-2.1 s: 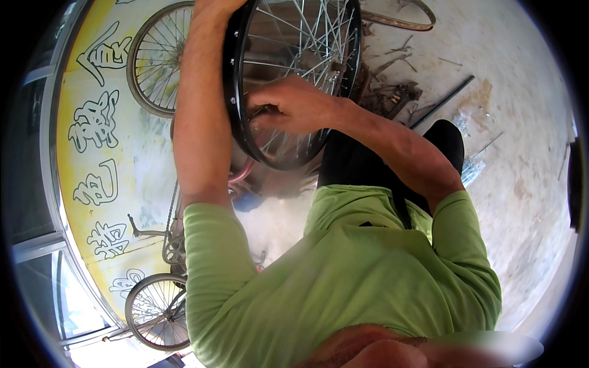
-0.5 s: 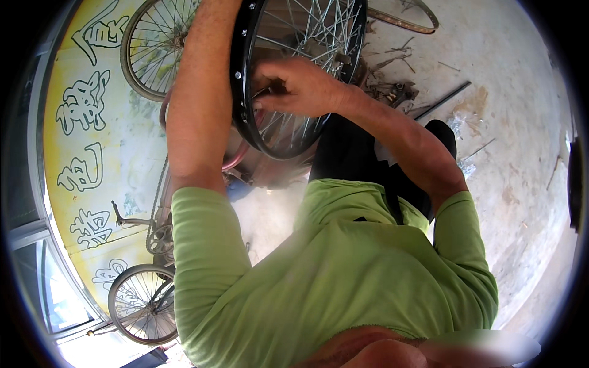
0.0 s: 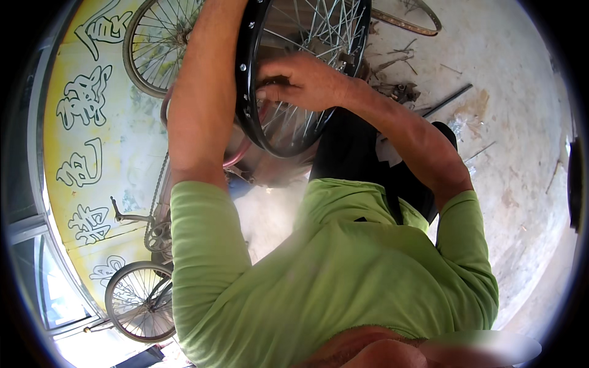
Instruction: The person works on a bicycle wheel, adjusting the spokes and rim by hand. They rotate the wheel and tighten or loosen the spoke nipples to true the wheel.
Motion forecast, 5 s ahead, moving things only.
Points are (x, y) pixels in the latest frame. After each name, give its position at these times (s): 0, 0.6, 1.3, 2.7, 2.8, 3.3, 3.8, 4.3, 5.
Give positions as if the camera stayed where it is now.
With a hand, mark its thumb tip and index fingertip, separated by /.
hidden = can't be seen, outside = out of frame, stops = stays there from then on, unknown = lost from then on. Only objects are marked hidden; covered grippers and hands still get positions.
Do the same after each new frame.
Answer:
left hand: outside outside outside (249, 31)/(254, 15) (249, 29)/(251, 15) (252, 30)/(254, 17) (250, 31)/(254, 14) (249, 34)/(254, 17) (249, 29)/(252, 16)
right hand: (260, 99)/(257, 87) (261, 97)/(258, 83) (259, 93)/(251, 84) (271, 30)/(264, 30) (273, 32)/(266, 30) (291, 31)/(274, 24) outside (273, 34)/(269, 27) (275, 32)/(272, 26)

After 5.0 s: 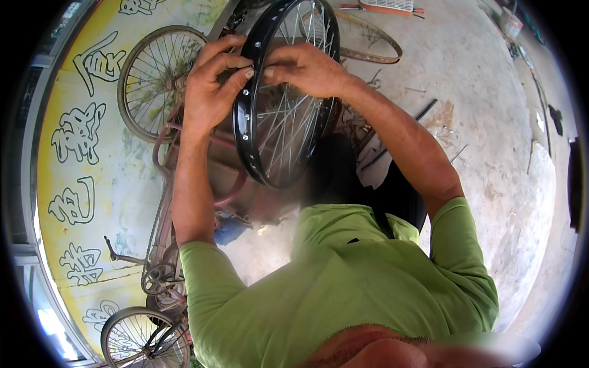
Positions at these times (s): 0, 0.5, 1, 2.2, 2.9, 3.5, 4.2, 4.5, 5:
black-rimmed spoked bicycle wheel: (287, 92) (287, 89) (285, 91) (267, 94) (305, 89) stops
left hand: (246, 72)/(249, 61) (246, 74)/(251, 62) (250, 74)/(251, 62) (244, 81)/(245, 70) (227, 71)/(230, 60) (231, 74)/(233, 67) (230, 79)/(236, 69) (232, 79)/(237, 69) (234, 76)/(239, 66)
right hand: (266, 75)/(262, 70) (267, 76)/(264, 71) (268, 76)/(264, 73) (265, 85)/(263, 76) (253, 80)/(250, 73) (257, 82)/(252, 74) (258, 83)/(256, 78) stops

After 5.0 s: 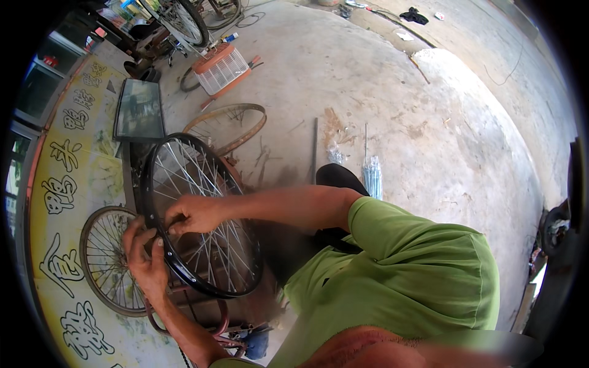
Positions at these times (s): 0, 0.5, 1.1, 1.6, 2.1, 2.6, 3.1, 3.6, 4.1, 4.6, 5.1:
black-rimmed spoked bicycle wheel: (202, 215) (192, 222) (191, 227) (191, 228) (191, 227) (188, 228) (186, 225) (190, 221) stops
left hand: (155, 243)/(153, 234) (159, 241)/(156, 230) (162, 239)/(155, 230) (162, 239)/(155, 232) (159, 239)/(154, 231) (155, 198)/(151, 188) (157, 195)/(153, 186) (156, 197)/(154, 189) (156, 200)/(154, 191) (153, 202)/(150, 195) (152, 204)/(147, 198)
right hand: (174, 234)/(171, 230) (176, 229)/(175, 224) (175, 229)/(174, 227) (176, 228)/(175, 227) (174, 228)/(175, 228) (173, 231)/(182, 226) (202, 131)/(200, 151) (164, 167)/(170, 182) (157, 177)/(168, 188) (156, 182)/(175, 195) (154, 186)/(179, 197)

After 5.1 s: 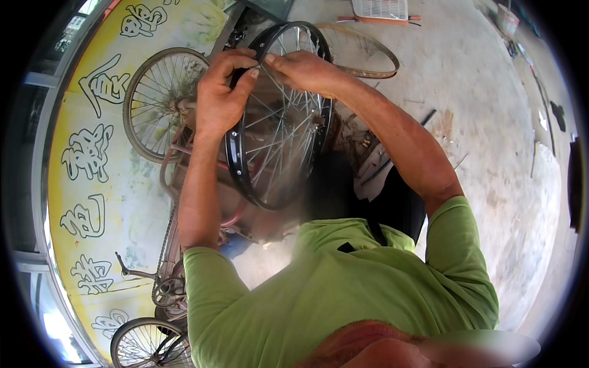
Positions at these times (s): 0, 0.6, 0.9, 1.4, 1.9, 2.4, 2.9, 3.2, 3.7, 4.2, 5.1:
left hand: (254, 72)/(252, 64) (247, 68)/(246, 61) (241, 69)/(242, 61) (242, 64)/(244, 61) (242, 62)/(244, 58) (226, 63)/(227, 61) (230, 64)/(230, 64) (234, 66)/(230, 63) (235, 71)/(230, 68) (235, 61)/(229, 61) (234, 58)/(230, 59)
right hand: (264, 56)/(283, 83) (270, 61)/(290, 86) (260, 62)/(276, 84) (265, 71)/(273, 78) (269, 81)/(272, 71) (282, 108)/(287, 94) (259, 108)/(258, 82) (256, 104)/(257, 87) (258, 108)/(259, 93) (272, 101)/(259, 86) (278, 98)/(291, 97)

